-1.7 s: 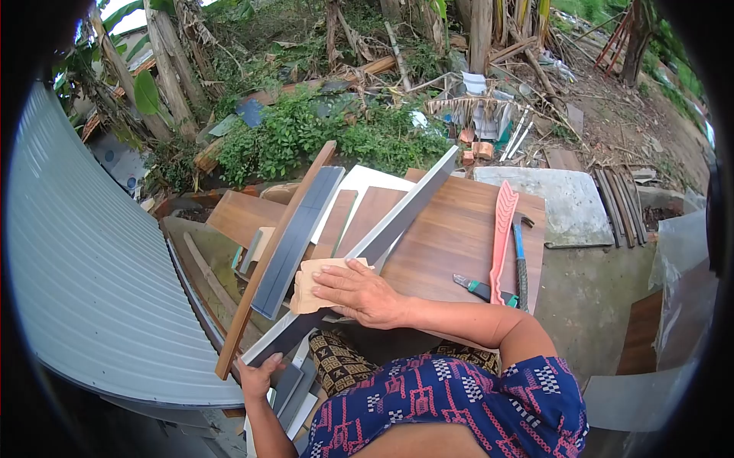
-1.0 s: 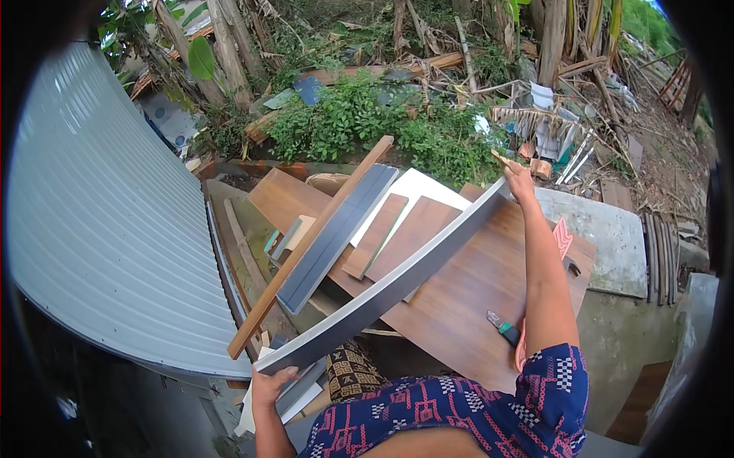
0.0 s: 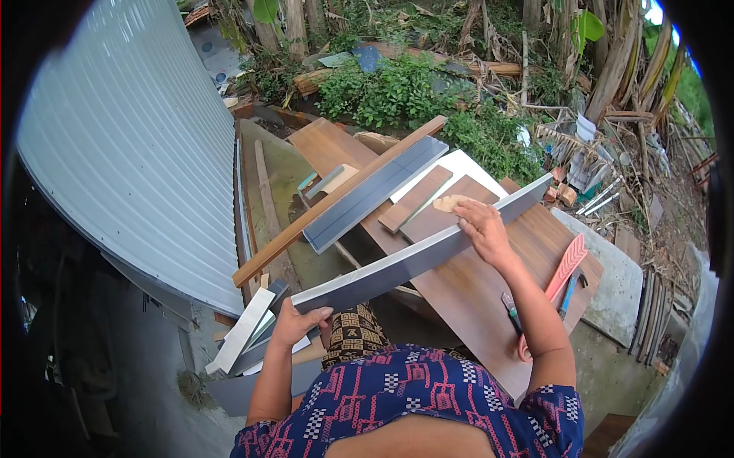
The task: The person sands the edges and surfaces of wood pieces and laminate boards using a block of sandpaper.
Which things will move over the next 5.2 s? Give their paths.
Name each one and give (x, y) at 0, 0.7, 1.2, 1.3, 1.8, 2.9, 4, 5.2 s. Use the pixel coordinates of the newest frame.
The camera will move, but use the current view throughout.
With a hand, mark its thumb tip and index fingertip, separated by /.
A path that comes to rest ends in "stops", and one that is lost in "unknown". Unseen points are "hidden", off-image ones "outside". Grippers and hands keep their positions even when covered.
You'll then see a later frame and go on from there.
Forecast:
long dark gray laminate board: (424, 254) (430, 237) (432, 239) (437, 231) (425, 242) (425, 247) stops
tan sandpaper block: (453, 205) (343, 288) (470, 205) (420, 234) (521, 179) (474, 201) (522, 177) (491, 209)
left hand: (328, 313)/(325, 296) (292, 273)/(320, 272) (306, 282)/(323, 282) (306, 282)/(322, 280) (308, 289)/(316, 284) (314, 290)/(321, 283) (314, 289)/(326, 288) (318, 291)/(330, 289)
right hand: (464, 223)/(458, 210) (354, 310)/(343, 286) (466, 226)/(467, 211) (425, 256)/(420, 237) (517, 190)/(520, 183) (471, 220)/(474, 204) (515, 187)/(521, 178) (481, 224)/(489, 210)

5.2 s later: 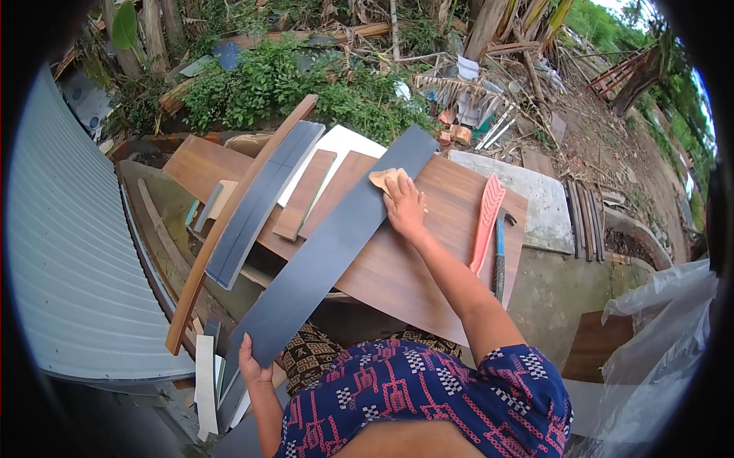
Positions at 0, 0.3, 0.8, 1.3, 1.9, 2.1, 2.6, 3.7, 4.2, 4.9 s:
long dark gray laminate board: (335, 243) (337, 238) (333, 248) (340, 223) (350, 236) (354, 241) (330, 251) (329, 251) (287, 224) (283, 226)
tan sandpaper block: (388, 181) (299, 298) (367, 194) (233, 318) (305, 269) (327, 254) (372, 223) (356, 225) (310, 190) (321, 190)
left hand: (245, 335)/(255, 326) (246, 334)/(258, 326) (246, 333)/(260, 324) (244, 333)/(255, 330) (245, 321)/(257, 317) (242, 327)/(254, 323) (247, 330)/(258, 324) (251, 339)/(254, 325) (219, 315)/(224, 303) (221, 304)/(228, 296)
right hand: (382, 200)/(386, 182) (310, 311)/(293, 292) (366, 217)/(364, 198) (246, 324)/(252, 314) (196, 394)/(198, 374) (211, 359)/(218, 342) (377, 209)/(372, 218) (364, 207)/(358, 209) (314, 173)/(309, 178) (326, 173)/(325, 178)

